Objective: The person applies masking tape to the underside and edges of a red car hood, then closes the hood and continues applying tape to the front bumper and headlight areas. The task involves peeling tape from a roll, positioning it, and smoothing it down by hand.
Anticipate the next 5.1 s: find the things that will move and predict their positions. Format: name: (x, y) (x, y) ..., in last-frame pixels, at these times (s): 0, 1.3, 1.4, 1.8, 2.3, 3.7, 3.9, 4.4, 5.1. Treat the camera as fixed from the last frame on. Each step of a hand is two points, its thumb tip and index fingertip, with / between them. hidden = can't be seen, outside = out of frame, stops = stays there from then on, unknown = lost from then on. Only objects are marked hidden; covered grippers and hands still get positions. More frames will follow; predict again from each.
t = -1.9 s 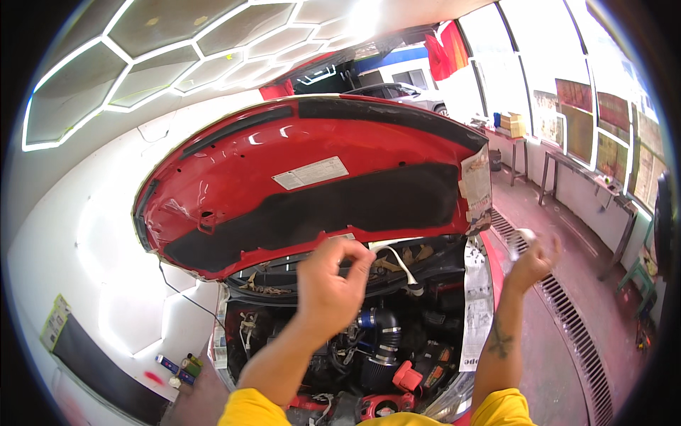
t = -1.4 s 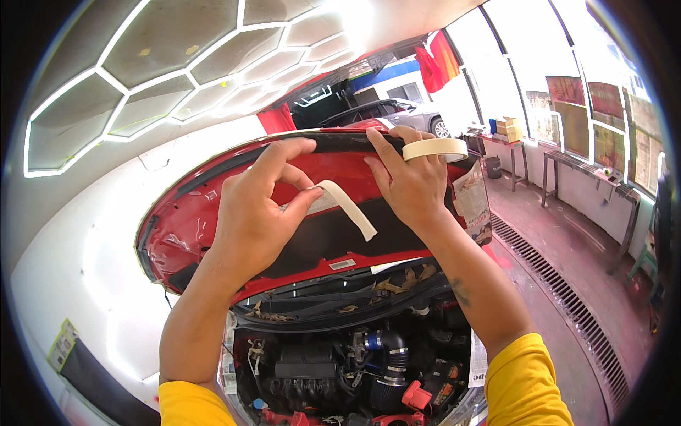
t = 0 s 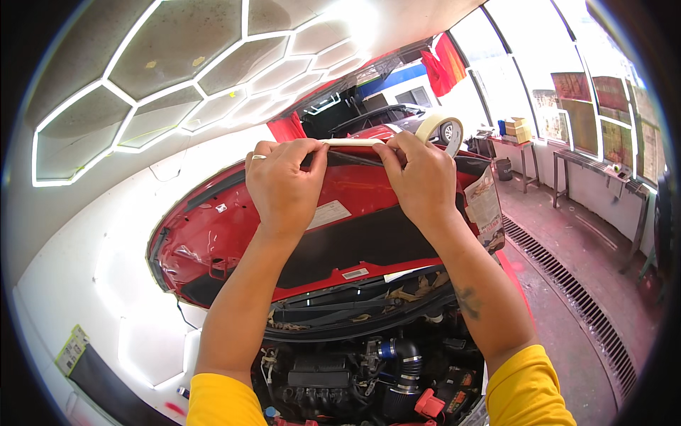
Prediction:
roll of masking tape: (439, 136) (439, 131) (441, 130) (458, 130) (477, 152) (470, 353) (469, 374) outside outside
long strip of masking tape: (350, 142) (348, 139) (349, 139) (358, 139) (386, 140) (407, 140) hidden hidden hidden
left hand: (321, 149)/(318, 146) (312, 145)/(294, 143) (309, 145)/(292, 137) (319, 143)/(322, 129) (379, 140)/(382, 120) (433, 354)/(426, 341) (445, 397)/(436, 382) outside outside
right hand: (378, 146)/(394, 149) (380, 141)/(398, 148) (381, 141)/(401, 148) (394, 143)/(418, 149) (416, 162)/(434, 160) (468, 371)/(490, 310) (469, 398)/(502, 333) outside/(483, 421) outside

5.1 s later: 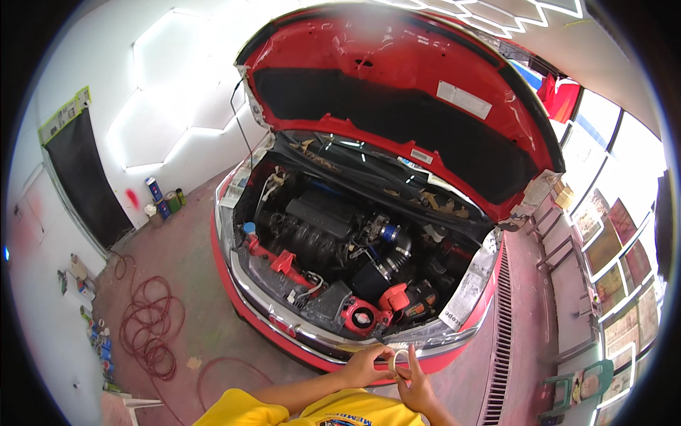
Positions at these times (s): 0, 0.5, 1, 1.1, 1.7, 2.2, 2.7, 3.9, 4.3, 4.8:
roll of masking tape: (402, 364) (393, 371) (410, 360) (420, 357) (483, 342) (480, 341) (479, 325) (507, 284) (514, 287) (491, 296)
long strip of masking tape: hidden hidden hidden hidden hidden hidden hidden (492, 284) (504, 285) (474, 295)
left hand: (397, 375)/(389, 359) (382, 384)/(377, 371) (395, 369)/(393, 354) (407, 366)/(404, 351) (476, 336)/(474, 332) (470, 337)/(467, 335) (463, 322)/(464, 320) (479, 280)/(479, 277) (496, 284)/(496, 279) (464, 294)/(463, 288)
right hand: (400, 378)/(417, 345) (390, 387)/(398, 354) (401, 374)/(416, 341) (413, 370)/(432, 337) (480, 354)/(495, 325) (483, 353)/(492, 324) (491, 330)/(492, 312) (504, 299)/(505, 288) (510, 301)/(513, 289) (483, 313)/(489, 303)

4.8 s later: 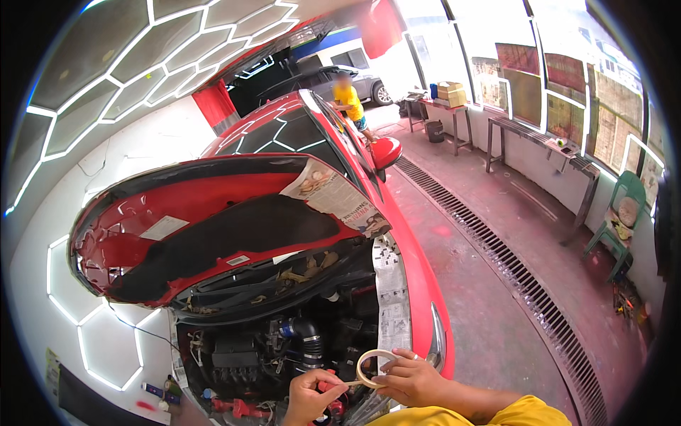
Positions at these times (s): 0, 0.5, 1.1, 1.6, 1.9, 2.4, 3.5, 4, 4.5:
roll of masking tape: (378, 368) (341, 387) (366, 229) (369, 203) (370, 188) (373, 164) (347, 249) (310, 248) (371, 206)
long strip of masking tape: (352, 383) (315, 390) (271, 232) (252, 181) (244, 174) (244, 172) (279, 289) (242, 239) (238, 208)
left hand: (342, 386)/(335, 384) (307, 386)/(300, 385) (213, 228)/(204, 237) (191, 184)/(186, 191) (183, 176)/(179, 183) (182, 174)/(178, 180) (240, 259)/(229, 252) (191, 196)/(177, 199) (177, 209)/(164, 210)
right hand: (380, 393)/(376, 382) (342, 409)/(342, 397) (340, 225)/(339, 183) (323, 173)/(323, 152) (322, 156)/(318, 139) (324, 151)/(315, 134) (314, 264)/(316, 221) (265, 286)/(267, 262) (313, 215)/(310, 206)

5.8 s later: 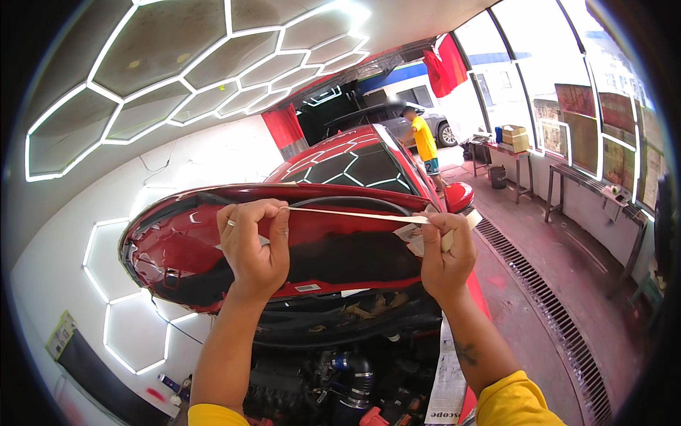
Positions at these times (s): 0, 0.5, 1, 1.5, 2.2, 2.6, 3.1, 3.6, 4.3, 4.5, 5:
roll of masking tape: (464, 227) (467, 210) (467, 214) (466, 212) (470, 210) (466, 214) (467, 211) (469, 212) (469, 210) (471, 208) (496, 250)
long strip of masking tape: (356, 214) (359, 189) (360, 193) (360, 191) (360, 190) (359, 190) (359, 188) (362, 189) (378, 189) (384, 191) (392, 192)
left hand: (283, 208)/(276, 210) (291, 191)/(284, 188) (290, 192)/(284, 190) (284, 192)/(279, 188) (286, 191)/(281, 189) (286, 190)/(280, 188) (290, 189)/(282, 188) (304, 191)/(302, 162) (375, 196)/(391, 153) (398, 197)/(417, 159) (417, 201)/(419, 190)
right hand: (426, 221)/(431, 219) (428, 200)/(431, 200) (425, 205)/(431, 205) (423, 203)/(427, 202) (426, 200)/(430, 202) (425, 203)/(430, 204) (425, 199)/(430, 202) (426, 200)/(430, 204) (422, 202)/(427, 206) (422, 203)/(429, 204) (462, 234)/(467, 229)

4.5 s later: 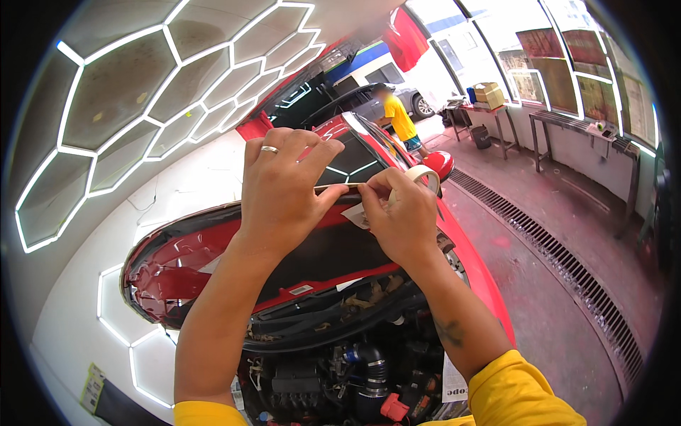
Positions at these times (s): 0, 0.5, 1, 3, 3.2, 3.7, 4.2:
roll of masking tape: (420, 182) (464, 218) (463, 229) (420, 356) (431, 366) (436, 381) (425, 388)
long strip of masking tape: (320, 187) (327, 187) (334, 187) (321, 187) stops
left hand: (336, 189)/(341, 149) (359, 188)/(357, 178) (333, 190)/(339, 175) (416, 378)/(403, 361) (429, 387)/(413, 375) (427, 398)/(417, 384) (408, 392)/(404, 384)
right hand: (365, 189)/(374, 188) (421, 210)/(427, 204) (425, 225)/(429, 217) (420, 383)/(407, 341) (433, 392)/(418, 350) (435, 405)/(419, 368) (428, 406)/(402, 374)

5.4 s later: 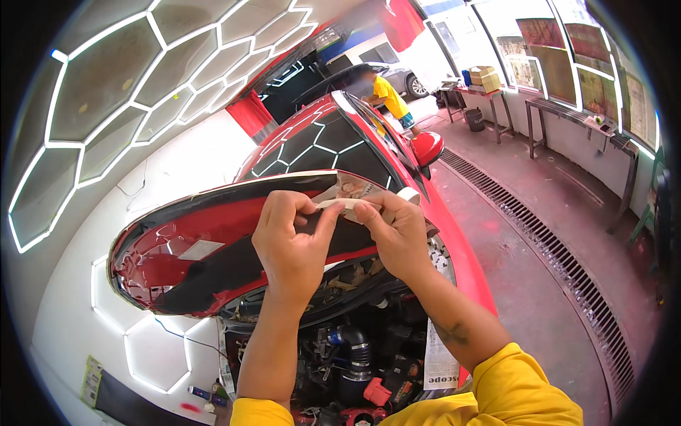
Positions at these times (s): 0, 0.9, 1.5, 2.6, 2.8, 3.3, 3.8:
roll of masking tape: (404, 200) (389, 199) (384, 197) (399, 165) (414, 169) (388, 283) (396, 338)
short piece of masking tape: (343, 202) (321, 182) (318, 182) (313, 181) stops
left hand: (333, 206)/(306, 213) (324, 180)/(302, 195) (318, 177)/(297, 193) (310, 179)/(294, 203) (287, 186)/(274, 213) (384, 313)/(375, 280) (394, 361)/(384, 344)
right hand: (352, 206)/(351, 208) (335, 179)/(332, 185) (333, 177)/(332, 203) (329, 180)/(337, 171) (341, 184)/(355, 172) (385, 327)/(388, 240) (392, 379)/(376, 318)

